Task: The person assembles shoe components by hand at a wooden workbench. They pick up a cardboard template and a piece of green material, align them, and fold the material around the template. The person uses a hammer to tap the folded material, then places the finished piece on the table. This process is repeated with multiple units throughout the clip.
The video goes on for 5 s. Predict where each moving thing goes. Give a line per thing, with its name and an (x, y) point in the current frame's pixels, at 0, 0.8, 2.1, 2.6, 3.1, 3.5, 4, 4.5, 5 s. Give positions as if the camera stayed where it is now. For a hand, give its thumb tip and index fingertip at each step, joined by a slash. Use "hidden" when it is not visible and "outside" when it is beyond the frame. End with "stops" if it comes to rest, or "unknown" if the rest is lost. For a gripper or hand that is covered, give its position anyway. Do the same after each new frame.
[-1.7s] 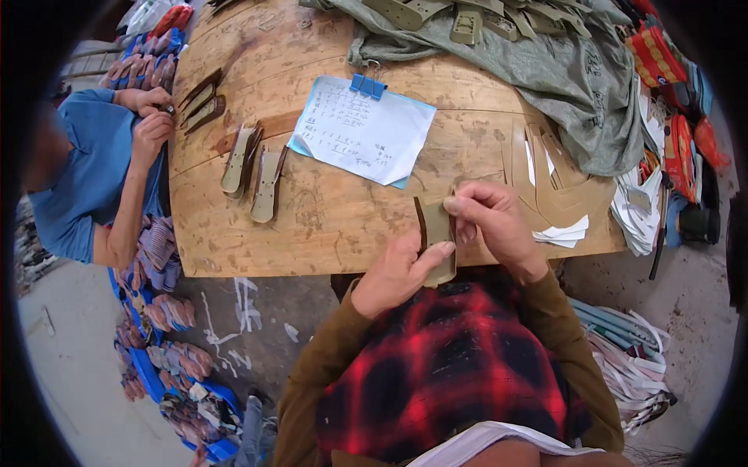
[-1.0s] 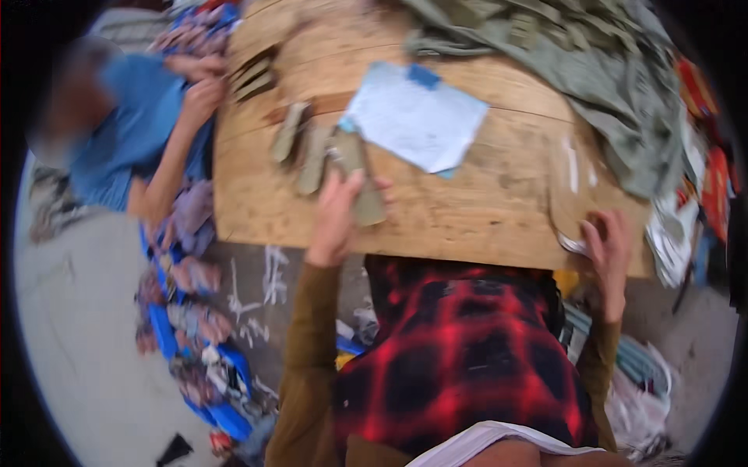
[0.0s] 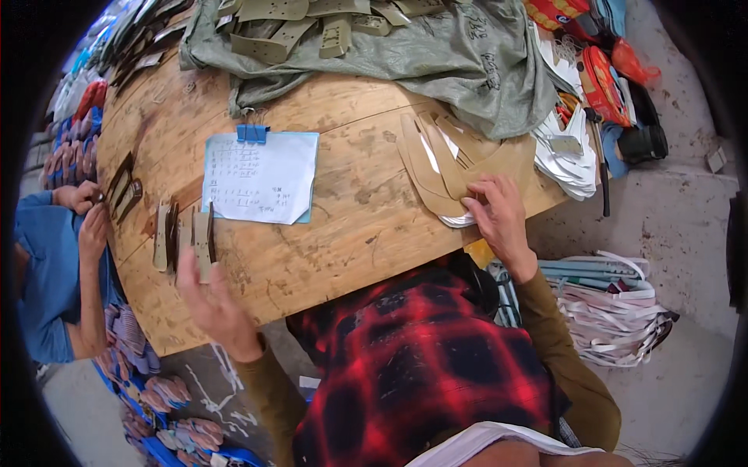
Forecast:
green insole piece with brown edging: (203, 243) (203, 243) (257, 255) (269, 246) (259, 335) (216, 270) stops
handwritten papers with blue binder clip: (261, 176) (261, 176) (261, 176) (261, 176) (234, 164) (200, 175) stops
tan V-shaped strip: (449, 170) (303, 234) (324, 281) (324, 281) (324, 281) (324, 281) (315, 272) (274, 260) (278, 253)
green perforated insole piece: (259, 49) (257, 48) (306, 100) (306, 100) (306, 100) (306, 100) (342, 79) (329, 118) (342, 156)
left hand: (211, 267)/(190, 249) (322, 221)/(345, 207) (232, 228)/(239, 223) (237, 220)/(248, 211) (237, 313)/(265, 306) (275, 253)/(246, 245) (324, 251)/(321, 238) (273, 247)/(290, 226) (275, 237)/(296, 211)
right hand: (472, 201)/(479, 189) (281, 44)/(287, 24) (275, 217)/(272, 233) (305, 221)/(307, 220) (253, 189)/(232, 172) (331, 121)/(326, 95) (365, 81)/(365, 74) (355, 110)/(338, 119) (379, 159)/(357, 139)

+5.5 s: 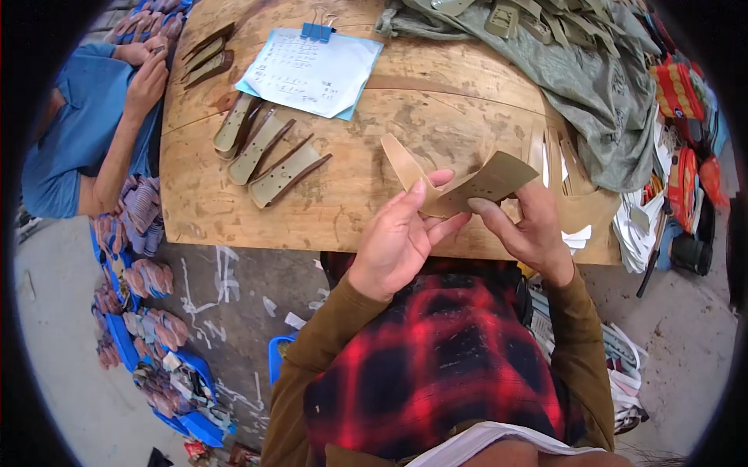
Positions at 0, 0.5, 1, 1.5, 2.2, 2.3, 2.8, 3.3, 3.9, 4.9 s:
tan V-shaped strip: (428, 200) (435, 200) (436, 201) (445, 195) (504, 199) (505, 202) (518, 202) (475, 184) (468, 206) (472, 155)
green perforated insole piece: (484, 186) (486, 195) (484, 197) (486, 225) (483, 225) (481, 225) (480, 221) (481, 222) (484, 221) (471, 219)
left hand: (416, 179)/(451, 174) (428, 183)/(457, 179) (434, 186)/(461, 181) (439, 187)/(466, 188) (450, 219)/(457, 204) (444, 226)/(453, 205) (439, 232)/(454, 204) (454, 207)/(453, 200) (458, 152)/(467, 181) (458, 223)/(449, 185)
right hand: (479, 205)/(481, 171) (476, 214)/(481, 183) (474, 218)/(480, 187) (472, 238)/(485, 213) (478, 238)/(477, 217) (476, 240)/(477, 218) (470, 237)/(472, 217) (466, 249)/(460, 209) (474, 240)/(466, 204) (471, 226)/(459, 190)

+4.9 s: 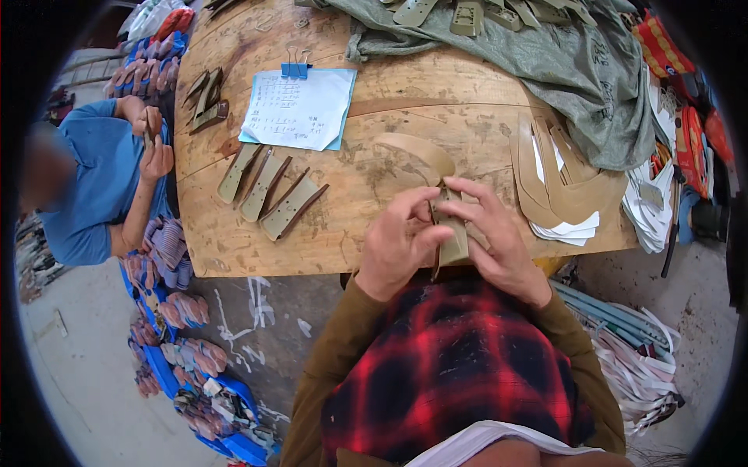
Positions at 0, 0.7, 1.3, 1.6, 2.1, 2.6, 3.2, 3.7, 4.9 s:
tan V-shaped strip: (442, 169) (443, 206) (462, 217) (461, 206) (461, 220) (461, 212) (474, 211) (478, 207) (475, 232)
green perforated insole piece: (451, 231) (428, 255) (445, 255) (448, 241) (456, 237) (457, 231) (463, 222) (472, 223) (459, 235)
left hand: (449, 235)/(434, 199) (432, 238)/(423, 226) (431, 241)/(431, 233) (431, 234)/(432, 223) (444, 241)/(435, 219) (433, 232)/(437, 216) (438, 223)/(440, 210) (444, 223)/(445, 210) (464, 246)/(465, 231)
right hand: (465, 234)/(444, 203) (460, 222)/(446, 210) (462, 224)/(448, 221) (461, 205)/(447, 203) (479, 210)/(458, 211) (476, 200)/(465, 205) (495, 207)/(471, 204) (507, 196)/(480, 195) (466, 183)/(469, 198)

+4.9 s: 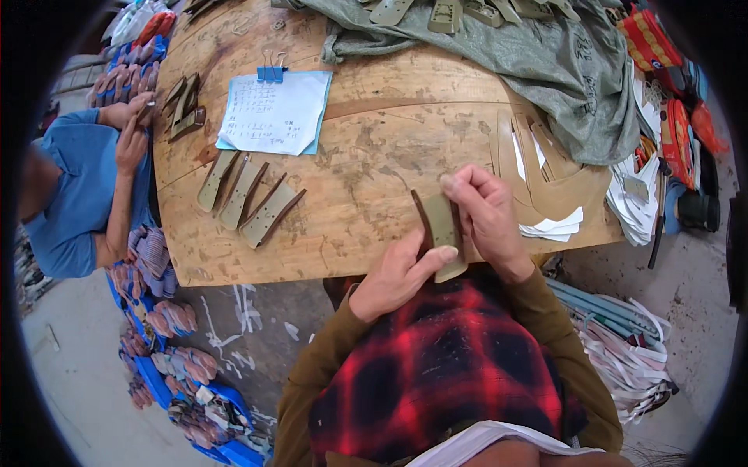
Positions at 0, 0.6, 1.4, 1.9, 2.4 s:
tan V-shaped strip: (457, 231) (349, 191) (267, 172) stops
green perforated insole piece: (441, 235) (335, 190) (258, 178) stops
tan V-shaped strip: hidden (515, 186) (448, 179) (387, 185) (396, 188)
green perforated insole piece: hidden hidden hidden (409, 11) (498, 36)
left hand: (446, 245)/(447, 230) (327, 179)/(331, 185) (443, 179)/(466, 174) (360, 181)/(384, 165) (374, 184)/(400, 165)
right hand: (447, 182)/(450, 197) (510, 198)/(515, 166) (477, 190)/(480, 180) (427, 16)/outside (491, 16)/(493, 19)

